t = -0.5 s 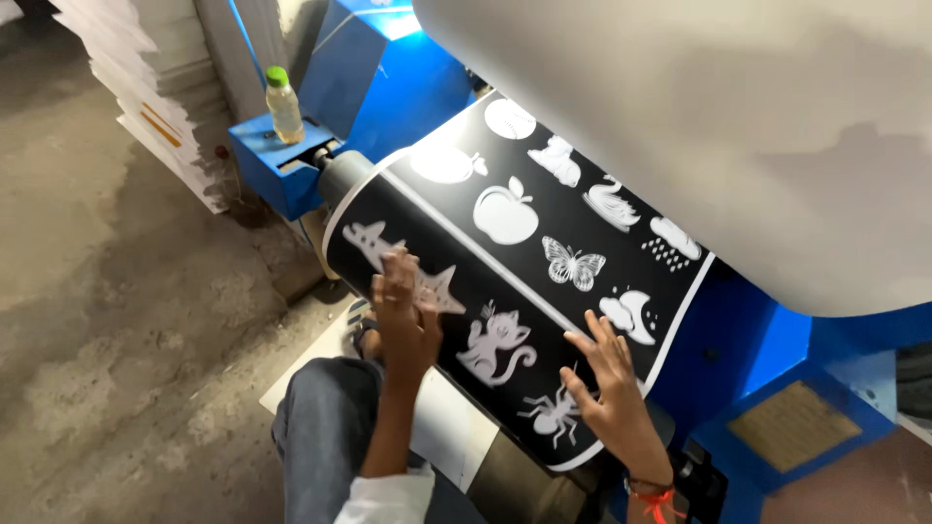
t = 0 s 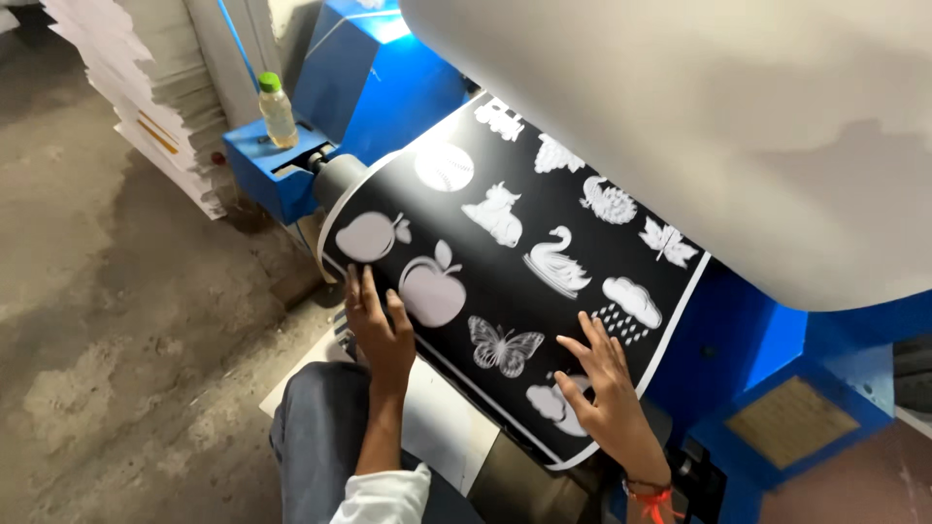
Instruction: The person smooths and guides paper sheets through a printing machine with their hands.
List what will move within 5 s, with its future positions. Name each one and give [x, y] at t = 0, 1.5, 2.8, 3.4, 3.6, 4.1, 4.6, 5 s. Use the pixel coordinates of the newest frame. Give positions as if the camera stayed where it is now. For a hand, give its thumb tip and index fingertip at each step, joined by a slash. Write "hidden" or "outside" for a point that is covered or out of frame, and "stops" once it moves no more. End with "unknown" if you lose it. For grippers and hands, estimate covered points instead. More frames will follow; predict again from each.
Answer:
left hand: [389, 293]/[365, 265] [496, 326]/[495, 291] [468, 316]/[461, 279] [446, 302]/[434, 267] [486, 318]/[483, 282] [426, 297]/[407, 263] [473, 315]/[465, 277] [431, 304]/[420, 269]
right hand: [557, 377]/[557, 339] [526, 392]/[518, 361] [544, 388]/[538, 358] [545, 385]/[539, 357] [530, 392]/[523, 363] [560, 384]/[557, 356] [537, 390]/[529, 361] [558, 383]/[554, 355]

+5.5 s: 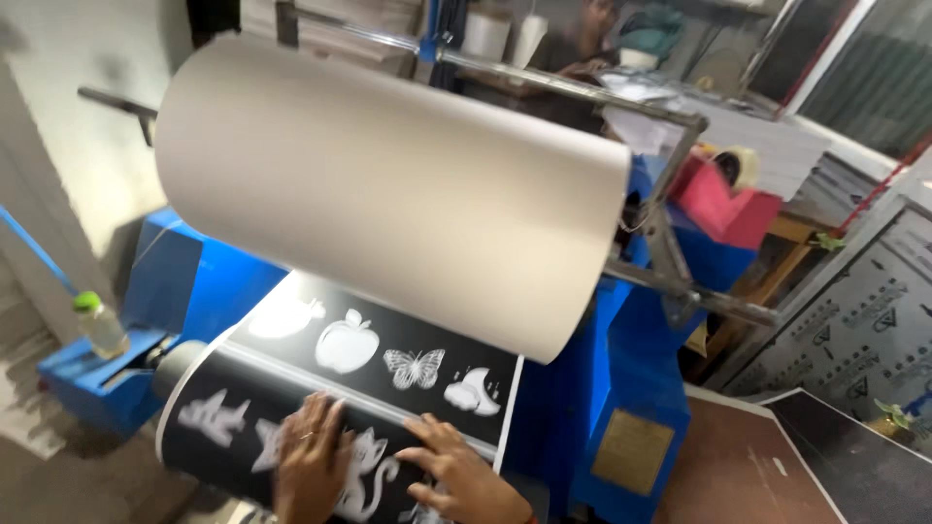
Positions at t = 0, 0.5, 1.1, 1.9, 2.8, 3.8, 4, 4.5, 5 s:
black paper sheet with white pictures: [347, 400] [358, 385] [415, 345] [419, 353] [414, 343] [421, 346] [421, 347] [432, 352] [439, 350]
left hand: [347, 436]/[335, 403] [346, 432]/[338, 396] [411, 394]/[419, 356] [337, 375]/[326, 341] [330, 350]/[316, 319] [369, 358]/[360, 325] [310, 352]/[296, 323] [340, 352]/[330, 318] [392, 359]/[387, 325]
right hand: [410, 494]/[401, 456] [394, 484]/[387, 450] [439, 442]/[429, 401] [473, 432]/[463, 395] [483, 402]/[480, 367] [443, 421]/[436, 385] [495, 403]/[496, 369] [490, 415]/[484, 377] [469, 418]/[461, 380]

